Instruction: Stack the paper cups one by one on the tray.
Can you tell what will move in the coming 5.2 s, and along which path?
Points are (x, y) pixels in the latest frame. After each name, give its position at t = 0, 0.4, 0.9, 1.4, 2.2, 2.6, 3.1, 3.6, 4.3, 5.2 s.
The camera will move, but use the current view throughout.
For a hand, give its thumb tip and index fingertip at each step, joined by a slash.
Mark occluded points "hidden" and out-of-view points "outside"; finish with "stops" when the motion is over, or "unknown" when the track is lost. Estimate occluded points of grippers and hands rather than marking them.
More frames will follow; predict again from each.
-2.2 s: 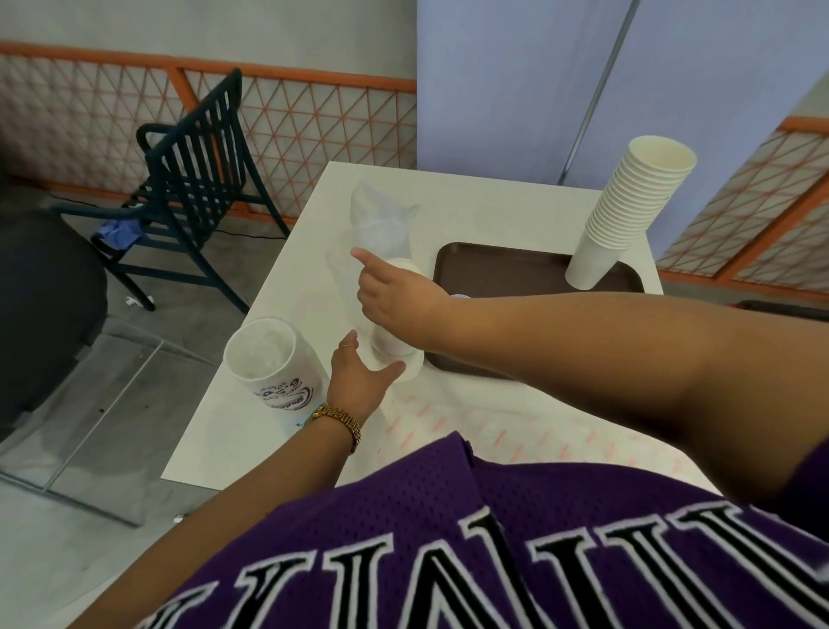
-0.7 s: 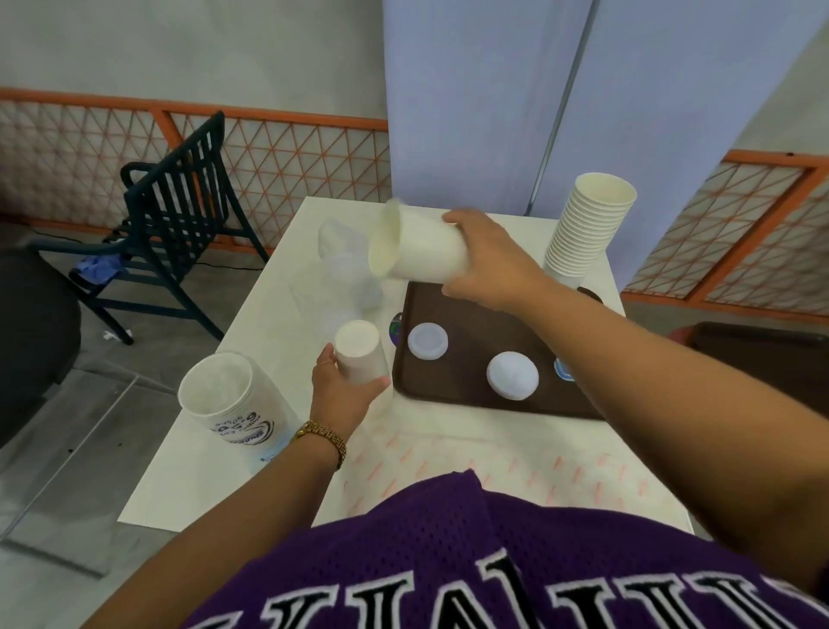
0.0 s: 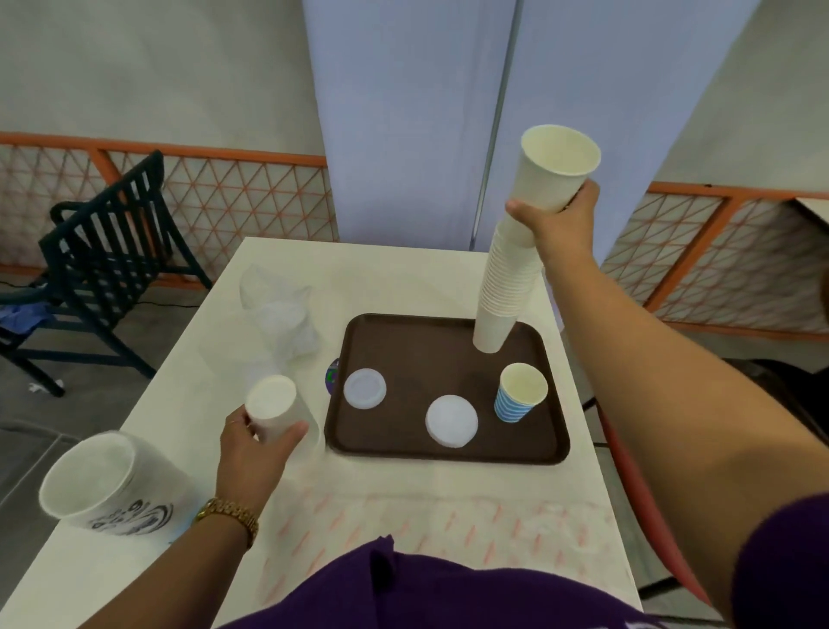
white paper cup: (549, 179) (530, 230) (530, 230) (530, 230) (530, 230) (530, 230) (530, 230) hidden hidden hidden
white paper cup: (278, 409) (278, 409) (278, 409) (260, 461) (281, 386) (351, 313) (486, 257) (544, 191) (525, 227) (525, 227)
two nested white paper cups: hidden hidden hidden hidden (282, 419) (282, 419) (282, 419) (282, 419) (282, 419) (276, 452)
left hand: (306, 424)/(258, 403) (306, 421)/(256, 400) (302, 445)/(242, 417) (284, 474)/(231, 446) (295, 460)/(241, 423) (304, 448)/(243, 413) (309, 443)/(257, 414) (302, 439)/(258, 416) (300, 447)/(251, 418) (284, 476)/(241, 446)
right hand: (508, 201)/(567, 177) (509, 220)/(576, 197) (347, 347)/(336, 306) (278, 439)/(237, 423) (308, 361)/(278, 338) (357, 374)/(374, 298) (450, 277)/(501, 247) (508, 207)/(569, 184) (365, 338)/(362, 307) (283, 432)/(250, 410)

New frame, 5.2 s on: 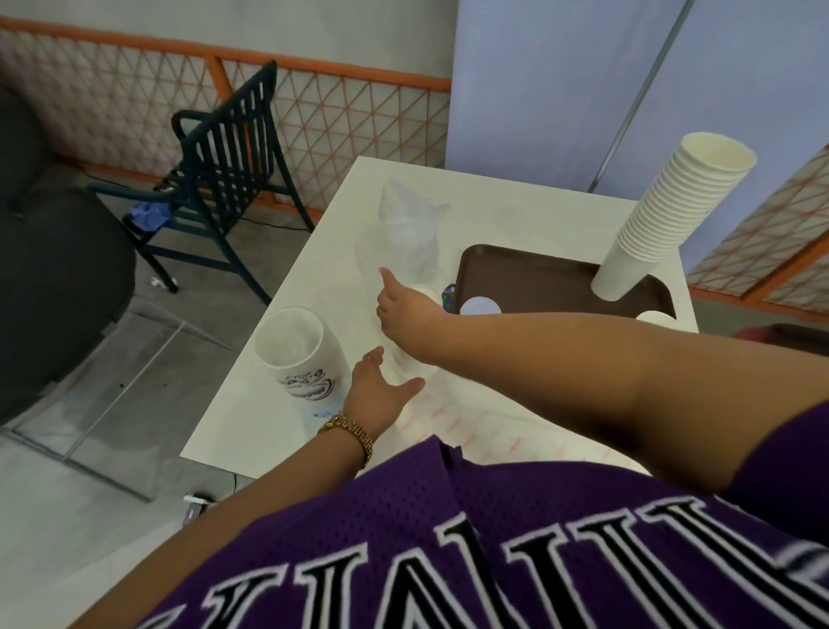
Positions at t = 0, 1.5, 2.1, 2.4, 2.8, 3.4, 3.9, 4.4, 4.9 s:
two nested white paper cups: (409, 357) (583, 251) (818, 60) (761, 92) (727, 146) stops
white paper cup: hidden (418, 325) (418, 325) (418, 325) (418, 325) (418, 325) (416, 334) (436, 270) (582, 236)
left hand: (422, 378)/(377, 347) (442, 349)/(385, 314) (445, 341)/(394, 315) (441, 339)/(394, 317) (447, 338)/(401, 315) (433, 360)/(378, 329) (426, 373)/(374, 337) (432, 363)/(382, 325) (449, 348)/(396, 306)
right hand: (420, 340)/(389, 315) (576, 295)/(596, 260) (756, 93)/outside (720, 119)/(795, 91) (658, 154)/(695, 109) (415, 332)/(404, 276) (399, 335)/(400, 272) (443, 239)/(457, 212) (568, 260)/(535, 252)

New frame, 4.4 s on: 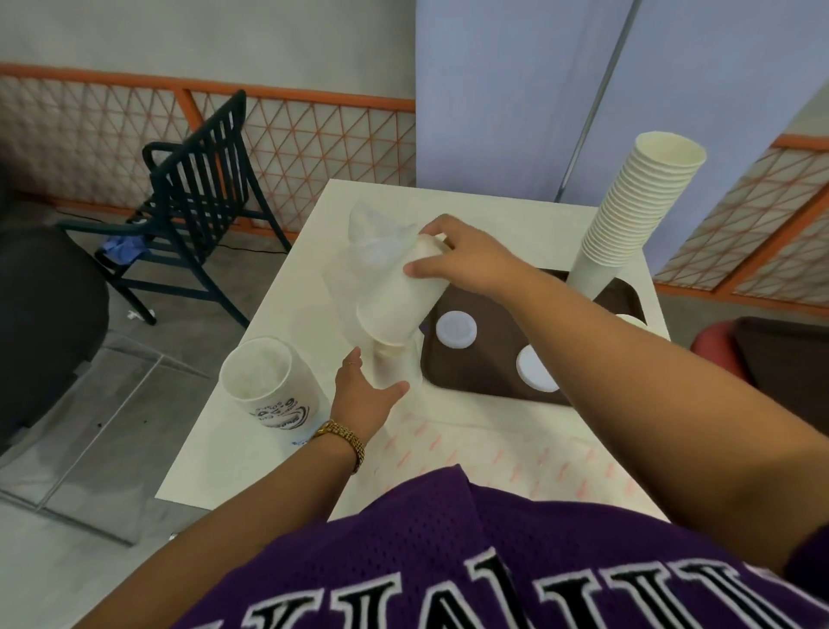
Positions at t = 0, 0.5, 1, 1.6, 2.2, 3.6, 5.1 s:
white paper cup: (403, 291) (540, 248) (671, 118) (676, 145) (676, 145) (676, 145) hidden
two nested white paper cups: (391, 363) (391, 363) (391, 363) (391, 363) (391, 363) (585, 239) (680, 139)
left hand: (407, 381)/(356, 347) (423, 365)/(369, 327) (420, 357)/(381, 333) (423, 355)/(382, 330) (409, 389)/(367, 366) (586, 281)/(584, 214) (547, 315)/(539, 294)
right hand: (404, 261)/(418, 233) (525, 274)/(498, 266) (632, 141)/(659, 124) (668, 124)/(763, 98) (417, 341)/(394, 323) (584, 255)/(600, 223) (557, 306)/(553, 294)

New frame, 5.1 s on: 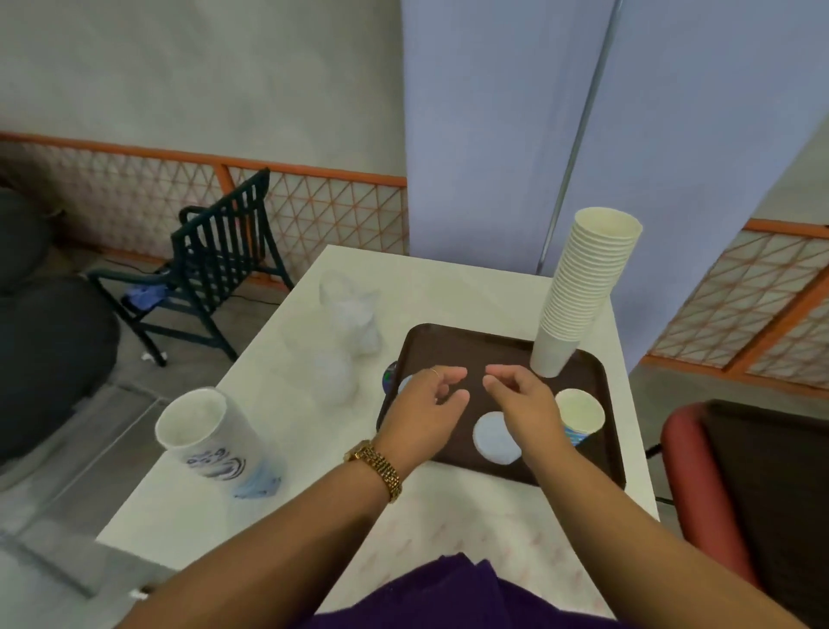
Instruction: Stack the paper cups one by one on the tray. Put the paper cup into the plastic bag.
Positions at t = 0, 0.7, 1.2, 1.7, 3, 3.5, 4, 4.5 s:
clear printed plastic cup sleeve: (218, 451) (211, 448) (254, 456) (470, 543) (537, 520) (564, 537) (576, 607) (576, 562)
stack of blue striped paper cups: (215, 445) (205, 443) (246, 455) (467, 554) outside outside stops
left hand: (466, 385)/(465, 364) (214, 447)/(168, 378) (252, 475)/(223, 385) (494, 593)/(454, 487) (549, 576)/(508, 443) (554, 387)/(564, 360) (635, 611)/(619, 523) (552, 484)/(571, 501)
right hand: (488, 376)/(487, 365) (221, 436)/(235, 397) (272, 445)/(266, 419) (507, 518)/(509, 516) (554, 611)/(591, 478) (664, 475)/(650, 428) (672, 523)/(700, 537) (694, 479)/(692, 484)

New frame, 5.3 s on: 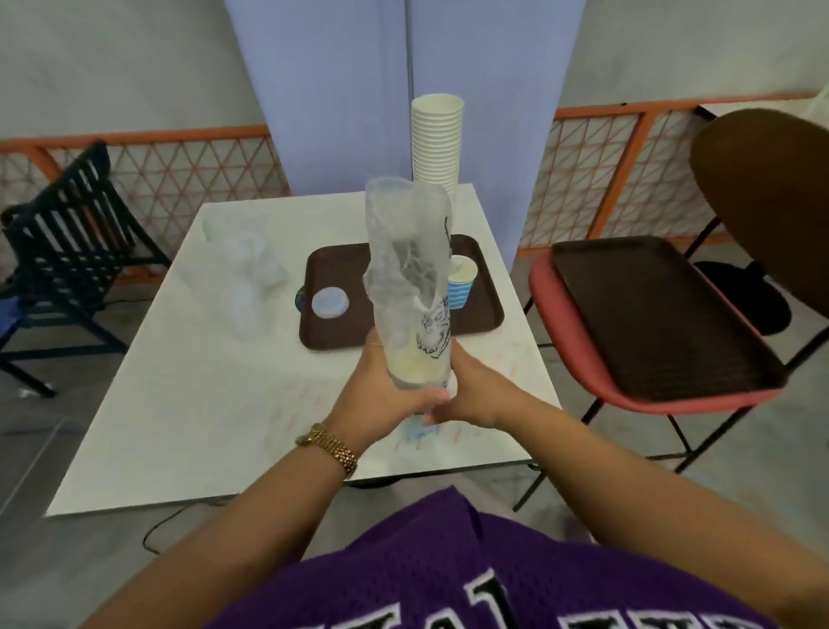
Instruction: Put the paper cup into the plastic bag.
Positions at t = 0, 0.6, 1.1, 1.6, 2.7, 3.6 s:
clear printed plastic cup sleeve: (412, 292) (406, 332) (435, 339) (421, 280) (235, 321) (197, 272)
stack of blue striped paper cups: (420, 379) (417, 384) (426, 374) (427, 326) (211, 334) (222, 328)
left hand: (448, 398)/(404, 323) (445, 417)/(416, 387) (448, 418)/(422, 391) (398, 248)/(470, 258) (250, 375)/(224, 329) (237, 359)/(203, 308)
right hand: (427, 423)/(415, 349) (406, 432)/(417, 395) (408, 427)/(412, 414) (423, 398)/(426, 344) (176, 319)/(195, 285) (101, 230)/(182, 196)

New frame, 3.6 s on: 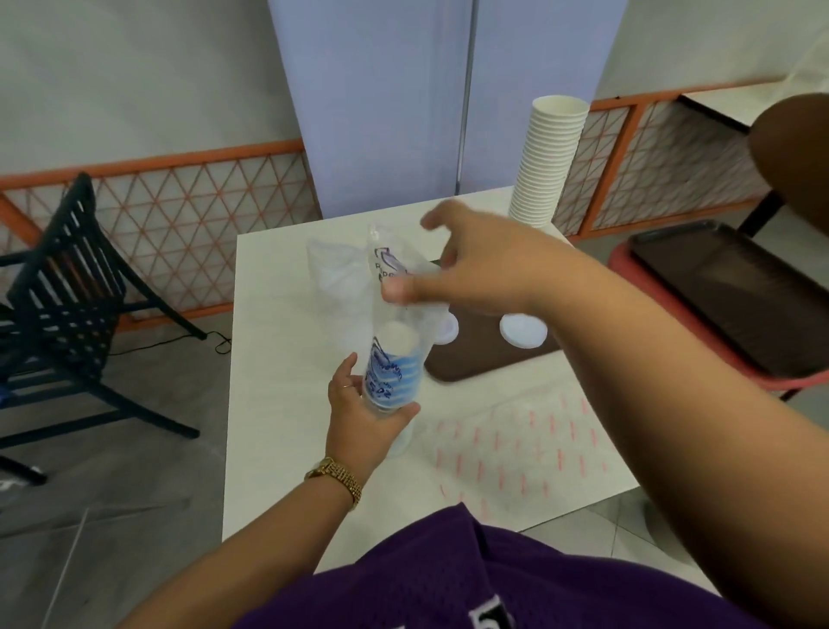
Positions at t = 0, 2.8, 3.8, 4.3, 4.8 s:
clear printed plastic cup sleeve: (399, 318) hidden (552, 431) (534, 447) (540, 435)
stack of blue striped paper cups: (392, 376) (371, 385) stops

